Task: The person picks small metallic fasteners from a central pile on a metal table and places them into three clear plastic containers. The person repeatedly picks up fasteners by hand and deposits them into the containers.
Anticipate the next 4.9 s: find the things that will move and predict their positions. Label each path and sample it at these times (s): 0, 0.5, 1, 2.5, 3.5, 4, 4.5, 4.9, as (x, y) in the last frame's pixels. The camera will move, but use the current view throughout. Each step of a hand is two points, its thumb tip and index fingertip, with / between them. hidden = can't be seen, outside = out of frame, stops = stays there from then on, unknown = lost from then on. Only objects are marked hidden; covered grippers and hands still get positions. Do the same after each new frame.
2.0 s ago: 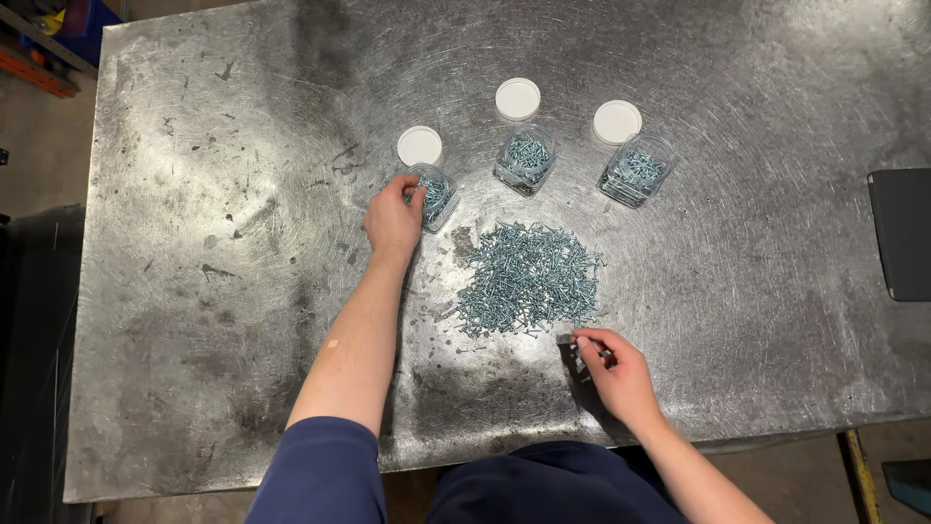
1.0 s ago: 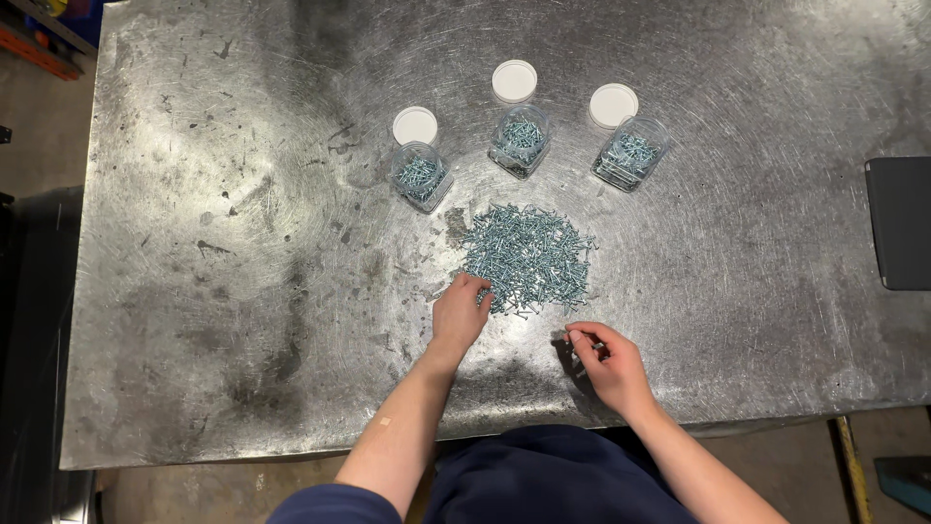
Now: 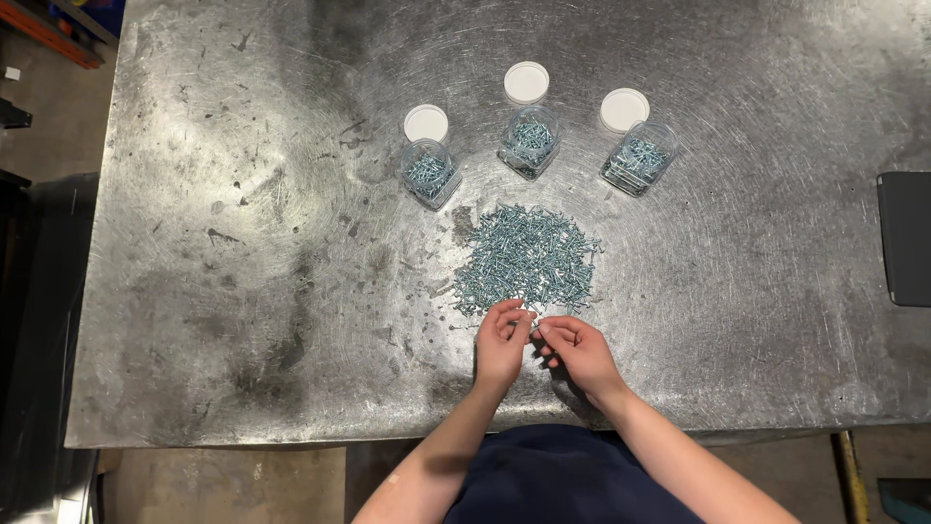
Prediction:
small silver screw: (532, 319) (532, 309) (533, 286) (523, 281) hidden hidden hidden hidden
left hand: (529, 318)/(521, 302) (527, 311)/(526, 292) (533, 289)/(523, 286) (524, 280)/(506, 265) (462, 236)/(462, 243) (507, 335)/(506, 331) (507, 347)/(507, 343) (509, 347)/(508, 344)
right hand: (542, 328)/(537, 323) (539, 315)/(537, 312) (536, 309)/(539, 291) (530, 315)/(527, 302) (564, 315)/(563, 314) (571, 263)/(571, 260) (559, 265)/(564, 262) (559, 265)/(563, 265)

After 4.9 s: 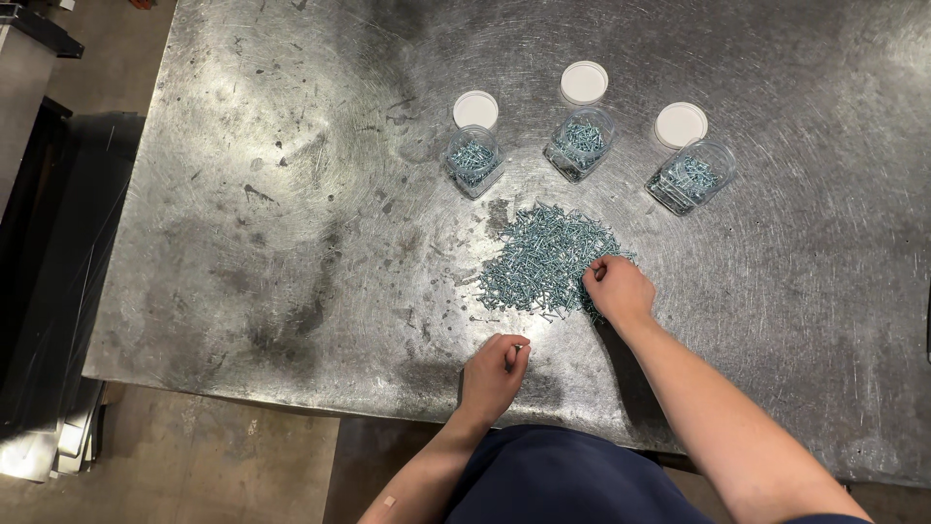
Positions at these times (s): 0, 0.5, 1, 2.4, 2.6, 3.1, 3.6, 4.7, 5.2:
small silver screw: hidden (586, 310) (555, 327) (562, 266) (561, 266) (574, 296) (727, 177) hidden hidden
left hand: (526, 350)/(526, 346) (541, 349)/(540, 338) (553, 338)/(553, 329) (563, 267)/(556, 263) (566, 270)/(559, 266) (570, 304)/(572, 296) (534, 328)/(538, 316) (522, 345)/(529, 334) (523, 345)/(529, 335)
right hand: (587, 275)/(590, 276) (589, 319)/(587, 312) (563, 334)/(557, 322) (539, 322)/(545, 300) (547, 320)/(547, 302) (575, 305)/(577, 298) (728, 180)/(733, 177) (591, 283)/(591, 279) (587, 284)/(588, 281)

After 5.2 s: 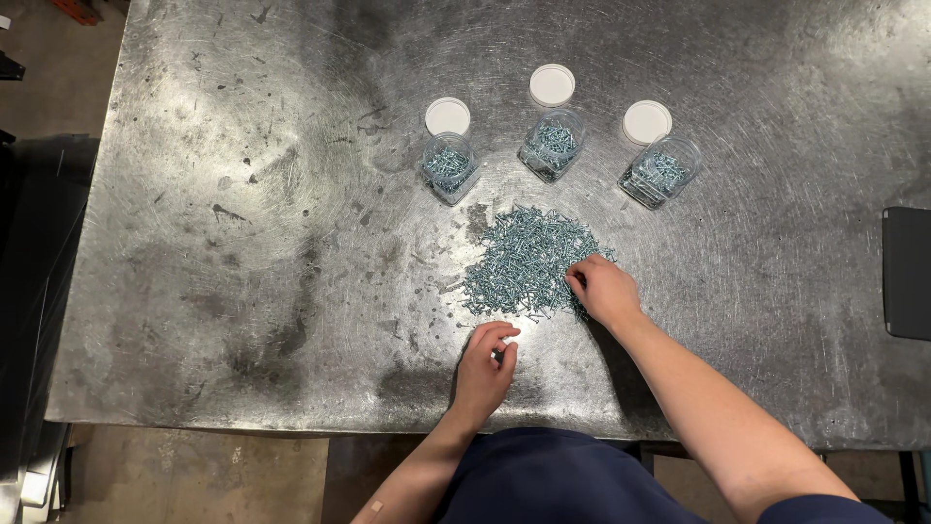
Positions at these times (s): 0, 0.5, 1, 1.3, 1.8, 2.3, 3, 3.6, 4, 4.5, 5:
small silver screw: hidden (598, 278) (544, 318) (535, 291) (550, 262) (554, 257) (567, 244) (578, 260) (687, 155) hidden hidden
left hand: (512, 345)/(518, 335) (524, 347)/(526, 336) (547, 323)/(544, 312) (537, 294)/(531, 290) (555, 265)/(546, 262) (560, 261)/(553, 257) (568, 250)/(563, 243) (566, 272)/(557, 244) (483, 321)/(479, 308) (519, 314)/(513, 301) (522, 304)/(518, 298)
right hand: (569, 280)/(570, 277) (594, 286)/(594, 283) (548, 323)/(542, 317) (547, 307)/(531, 304) (552, 291)/(547, 277) (560, 289)/(552, 272) (575, 271)/(560, 257) (588, 258)/(581, 256) (692, 161)/(693, 154) (617, 246)/(612, 240) (571, 347)/(566, 343)

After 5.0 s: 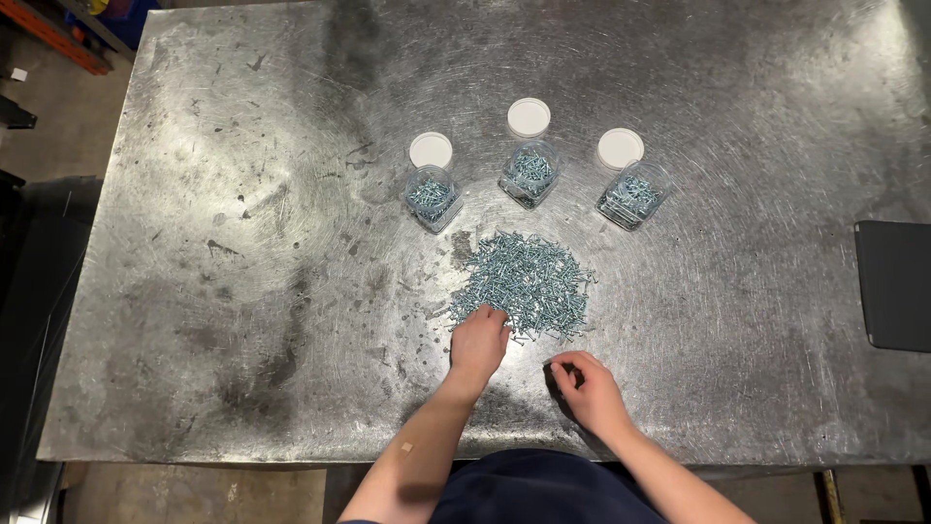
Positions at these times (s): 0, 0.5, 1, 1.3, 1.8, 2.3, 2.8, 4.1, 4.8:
small silver screw: hidden hidden (536, 296) (541, 290) (542, 265) (543, 269) (549, 270) (645, 187) hidden
left hand: (507, 327)/(503, 321) (503, 323)/(502, 321) (529, 306)/(529, 294) (540, 302)/(540, 293) (536, 275)/(541, 268) (537, 267)/(546, 265) (545, 279)/(544, 271) (492, 349)/(486, 326) (509, 370)/(508, 354)
right hand: (555, 369)/(550, 365) (552, 344)/(547, 342) (550, 308)/(544, 298) (541, 296)/(540, 285) (543, 284)/(545, 269) (546, 282)/(548, 272) (547, 283)/(552, 272) (646, 188)/(651, 189) (546, 300)/(544, 292)

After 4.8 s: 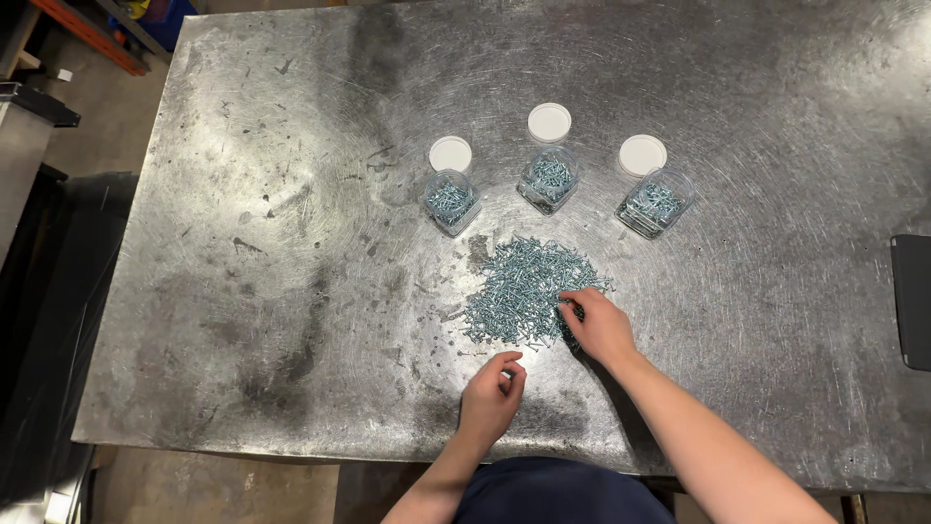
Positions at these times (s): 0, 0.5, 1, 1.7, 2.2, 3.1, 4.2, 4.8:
small silver screw: hidden hidden (538, 324) (551, 271) (549, 263) (556, 264) (449, 188) hidden
left hand: (521, 375)/(521, 358) (501, 384)/(503, 367) (526, 354)/(522, 332) (546, 278)/(550, 266) (544, 267)/(549, 259) (552, 272)/(556, 262) (454, 186)/(450, 195) (506, 287)/(503, 281)
right hand: (561, 305)/(559, 298) (546, 301)/(547, 293) (543, 334)/(538, 324) (555, 282)/(552, 271) (552, 276)/(551, 264) (559, 279)/(561, 265) (594, 316)/(587, 309) (603, 332)/(593, 329)

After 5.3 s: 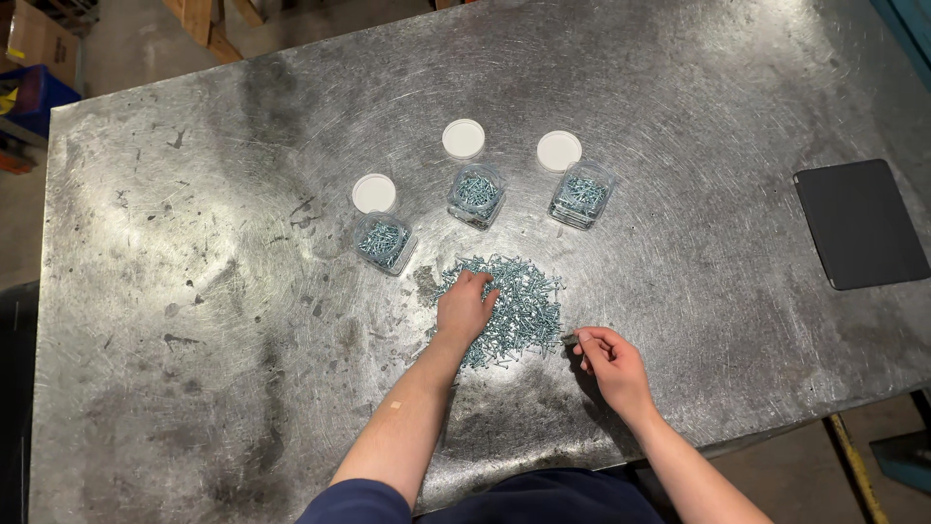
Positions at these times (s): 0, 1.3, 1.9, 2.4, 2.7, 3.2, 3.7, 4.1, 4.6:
small silver screw: hidden (513, 348) (501, 282) (502, 280) (505, 282) (511, 293) (512, 257) (485, 187) hidden
left hand: (497, 293)/(492, 282) (516, 363)/(516, 353) (503, 289)/(501, 282) (499, 286)/(501, 280) (501, 282)/(504, 280) (508, 302)/(508, 292) (494, 336)/(488, 321) (469, 361)/(465, 350) (478, 381)/(478, 371)
right hand: (585, 336)/(575, 334) (513, 350)/(519, 342) (504, 313)/(506, 287) (505, 309)/(507, 283) (509, 306)/(510, 282) (520, 303)/(515, 292) (514, 264)/(513, 254) (489, 192)/(486, 182) (505, 280)/(505, 276)

